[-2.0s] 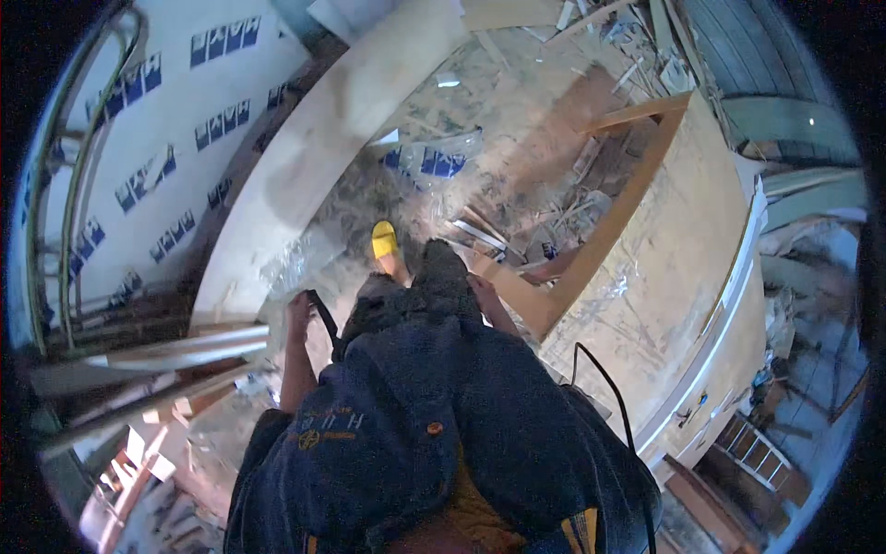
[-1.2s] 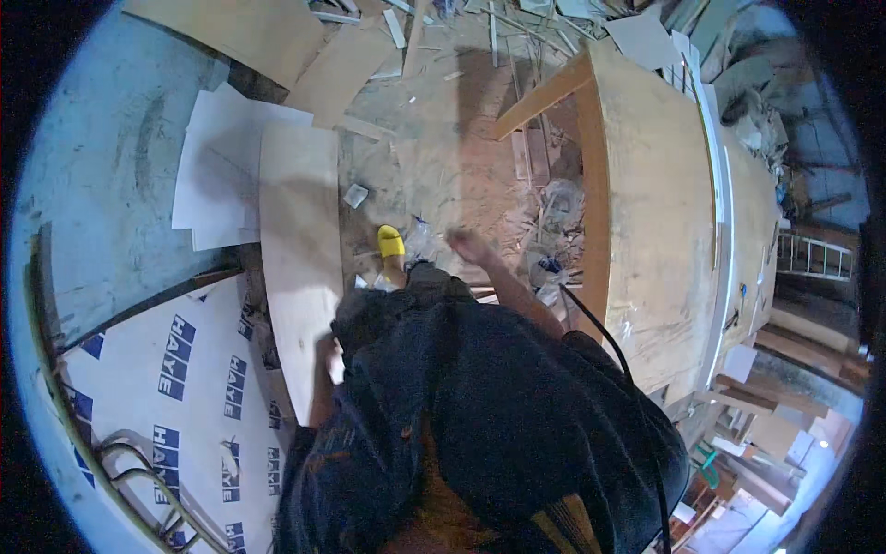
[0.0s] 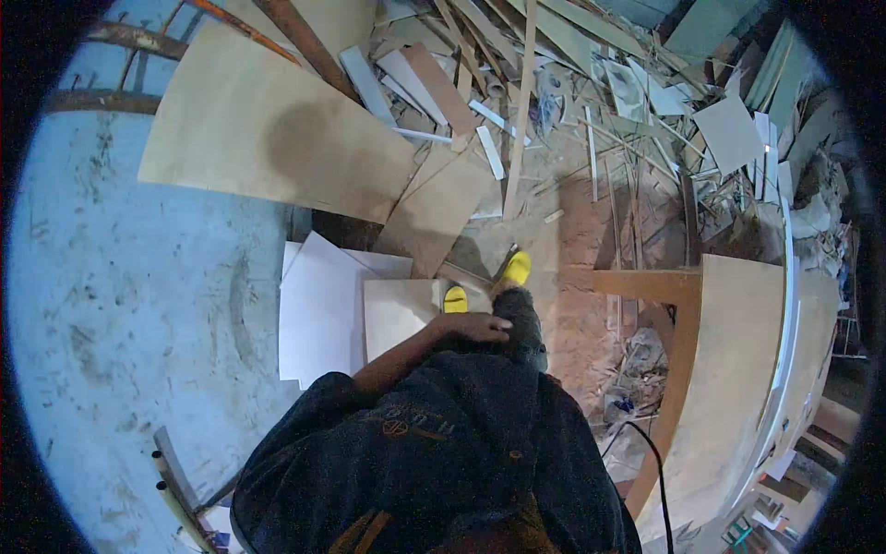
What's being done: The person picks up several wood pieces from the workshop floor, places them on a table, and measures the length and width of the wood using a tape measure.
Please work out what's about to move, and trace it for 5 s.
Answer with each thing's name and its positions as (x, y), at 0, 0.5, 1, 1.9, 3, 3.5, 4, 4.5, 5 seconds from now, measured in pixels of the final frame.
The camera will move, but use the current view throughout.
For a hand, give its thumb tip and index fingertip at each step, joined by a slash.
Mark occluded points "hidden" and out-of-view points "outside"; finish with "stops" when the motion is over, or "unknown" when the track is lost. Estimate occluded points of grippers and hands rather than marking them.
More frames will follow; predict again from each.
long brown wooden plank: (688, 215) (688, 215) (688, 215) (688, 215) (688, 215) (688, 215) (688, 215) (684, 239) (712, 235)
left hand: (507, 340)/(508, 331) (536, 268)/(528, 272) (563, 191)/(549, 192) (585, 116)/(577, 124) (699, 118)/(691, 111) (706, 129)/(694, 122) (698, 118)/(693, 116) stops
right hand: (505, 276)/(503, 272) (580, 312)/(577, 313) (598, 275)/(591, 277) (669, 186)/(665, 195) (719, 175)/(713, 177) (715, 198)/(709, 201) (683, 208)/(675, 218) (683, 217)/(671, 219) (718, 212)/(713, 208)

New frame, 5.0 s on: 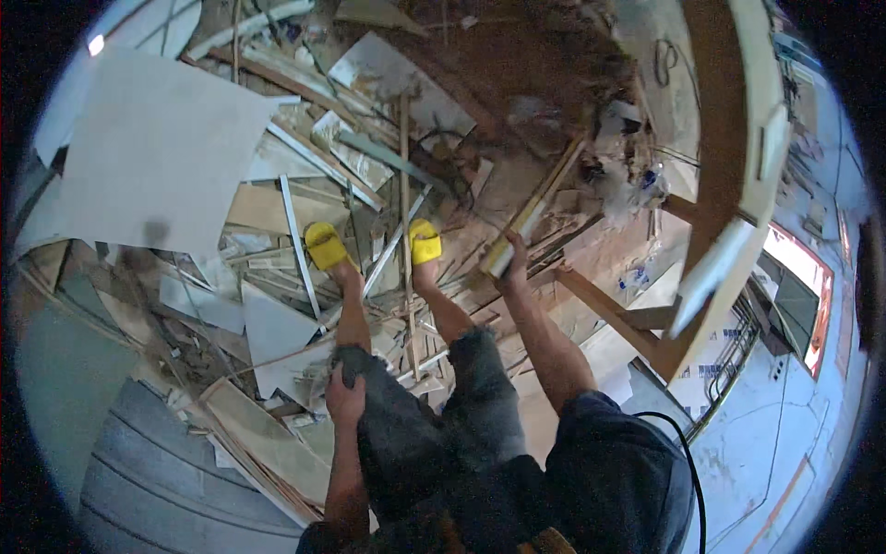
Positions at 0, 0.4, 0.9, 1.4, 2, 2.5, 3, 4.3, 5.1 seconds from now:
long brown wooden plank: (533, 208) (522, 327) (403, 369) (466, 168) (697, 78) hidden hidden hidden hidden
notched white plank with brown back: (709, 274) (709, 274) (709, 274) (709, 274) (709, 274) (709, 274) (709, 274) (734, 248) (628, 398)
left hand: (360, 378)/(339, 364) (363, 343)/(342, 308) (234, 340)/(271, 280) (437, 87)/(448, 86) (734, 273)/(701, 252) unknown
right hand: (510, 232)/(496, 234) (602, 437)/(544, 440) (583, 500)/(561, 451) (569, 517)/(580, 459) (664, 427)/(666, 355) (853, 284)/(838, 214) unknown

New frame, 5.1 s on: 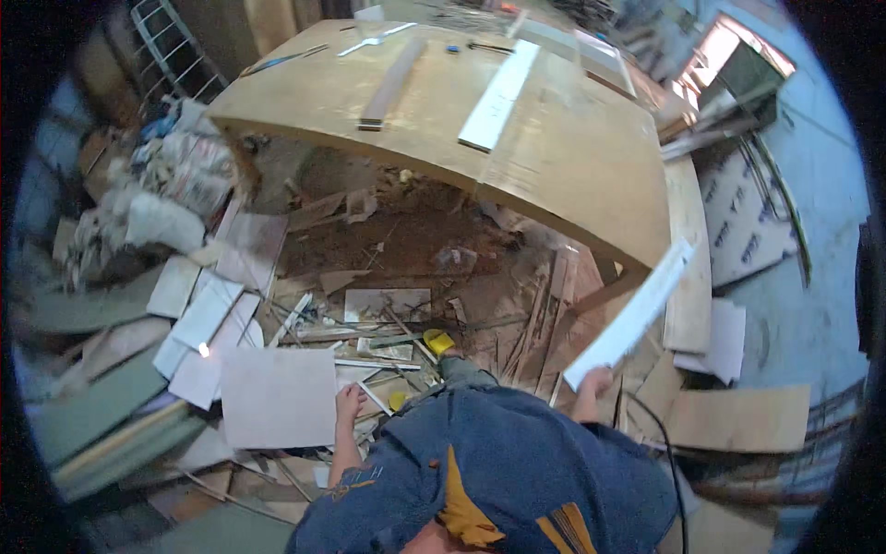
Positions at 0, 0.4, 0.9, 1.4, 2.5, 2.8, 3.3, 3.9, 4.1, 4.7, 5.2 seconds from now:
notched white plank with brown back: (634, 316) (605, 268) (465, 116) (347, 96) stops
left hand: (350, 391)/(357, 394) (365, 433)/(366, 437) (362, 437)/(368, 435) (455, 481)/(456, 478) (404, 464)/(410, 459) (406, 472)/(416, 469) (399, 464)/(407, 457) outside/(202, 552) outside/(127, 497) (183, 261)/(204, 244) (268, 314)/(265, 326)
right hand: (597, 369)/(590, 372) (584, 362)/(582, 365) (451, 209)/(456, 207) (328, 192)/(337, 192) (485, 364)/(491, 364) (476, 360)/(480, 362) (442, 367)/(445, 363) (416, 348)/(422, 344) (415, 339)/(422, 333) (384, 277)/(387, 280) (366, 282)/(369, 281)

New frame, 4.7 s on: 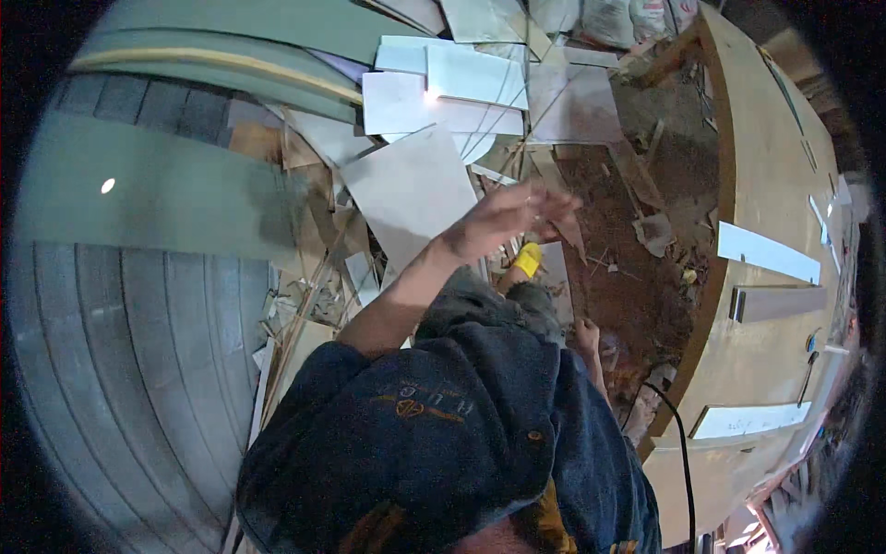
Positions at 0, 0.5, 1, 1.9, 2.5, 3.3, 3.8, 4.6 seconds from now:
large pale white panel: (415, 108) (415, 108) (415, 108) (421, 113) (410, 95) (421, 32) (431, 33) (420, 76)
rectangular brown panel with white back: (476, 76) (476, 76) (476, 76) (476, 76) (476, 76) (496, 17) (506, 69) (557, 88)
left hand: (519, 212)/(563, 198) (499, 225)/(485, 203) (500, 136)/(490, 144) (387, 118)/(367, 125) (377, 99)/(369, 107) (449, 43)/(441, 44) (427, 49)/(421, 54) (430, 75)/(413, 78)
right hand: (575, 319)/(573, 317) (567, 299)/(570, 295) (601, 208)/(601, 210) (638, 181)/(641, 184) (611, 115)/(613, 125) (552, 69)/(553, 75) (482, 75)/(493, 72) (609, 67)/(603, 77)

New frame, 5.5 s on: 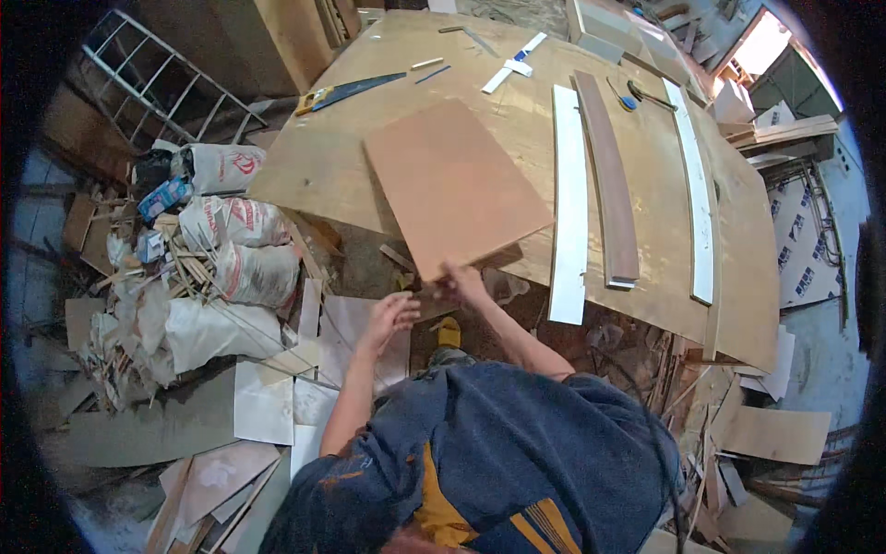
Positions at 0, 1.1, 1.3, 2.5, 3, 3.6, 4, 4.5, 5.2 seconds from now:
rectangular brown panel with white back: (457, 187) (461, 186) (458, 187) (467, 172) stops
blue and yellow tape measure: (629, 102) (629, 102) (629, 102) (627, 110) (633, 148) (518, 231) (494, 225) (518, 212) (523, 265)
left hand: (403, 298)/(410, 295) (524, 183)/(522, 165) (523, 189)/(519, 171) (517, 197)/(517, 179) (517, 190)/(517, 172) (511, 228)/(513, 236) (496, 228)/(487, 221) (499, 210)/(503, 204) (454, 142)/(453, 145)
right hand: (444, 266)/(436, 273) (583, 288)/(580, 284) (583, 242)/(579, 238) (618, 110)/(630, 108) (647, 149)/(641, 148) (519, 244)/(530, 229) (503, 232)/(534, 206) (528, 213)/(506, 208) (517, 262)/(511, 265)

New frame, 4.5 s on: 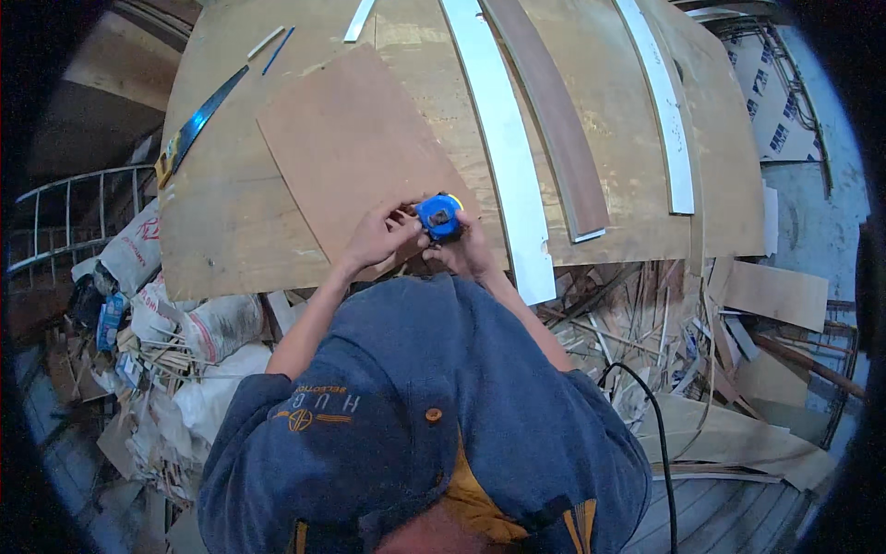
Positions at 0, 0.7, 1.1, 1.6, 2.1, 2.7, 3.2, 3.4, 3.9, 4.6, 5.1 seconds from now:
notched white plank with brown back: (505, 138) (505, 138) (505, 138) (505, 138) (505, 138) (505, 138) (505, 138) (505, 138) (494, 133) (514, 201) (538, 342)
blue and yellow tape measure: (440, 216) (469, 265) (411, 153) (466, 210) (492, 258) (491, 259) (468, 241) (460, 235) (399, 235) (398, 239) (399, 243)
left hand: (417, 221)/(419, 204) (330, 140)/(331, 143) (384, 176)/(374, 147) (388, 178)/(377, 149) (379, 178)/(369, 147) (378, 174)/(367, 146) (389, 203)/(399, 189) (386, 208)/(407, 197) (397, 204)/(405, 208) (408, 210)/(418, 217) (413, 212)/(425, 220)
right hand: (452, 213)/(424, 211) (460, 265)/(455, 260) (412, 132)/(406, 157) (462, 196)/(461, 204) (484, 251)/(479, 252) (482, 251)/(478, 250) (446, 236)/(460, 206) (439, 233)/(465, 205) (498, 221)/(547, 194) (514, 319)/(495, 286) (495, 423)/(484, 383)

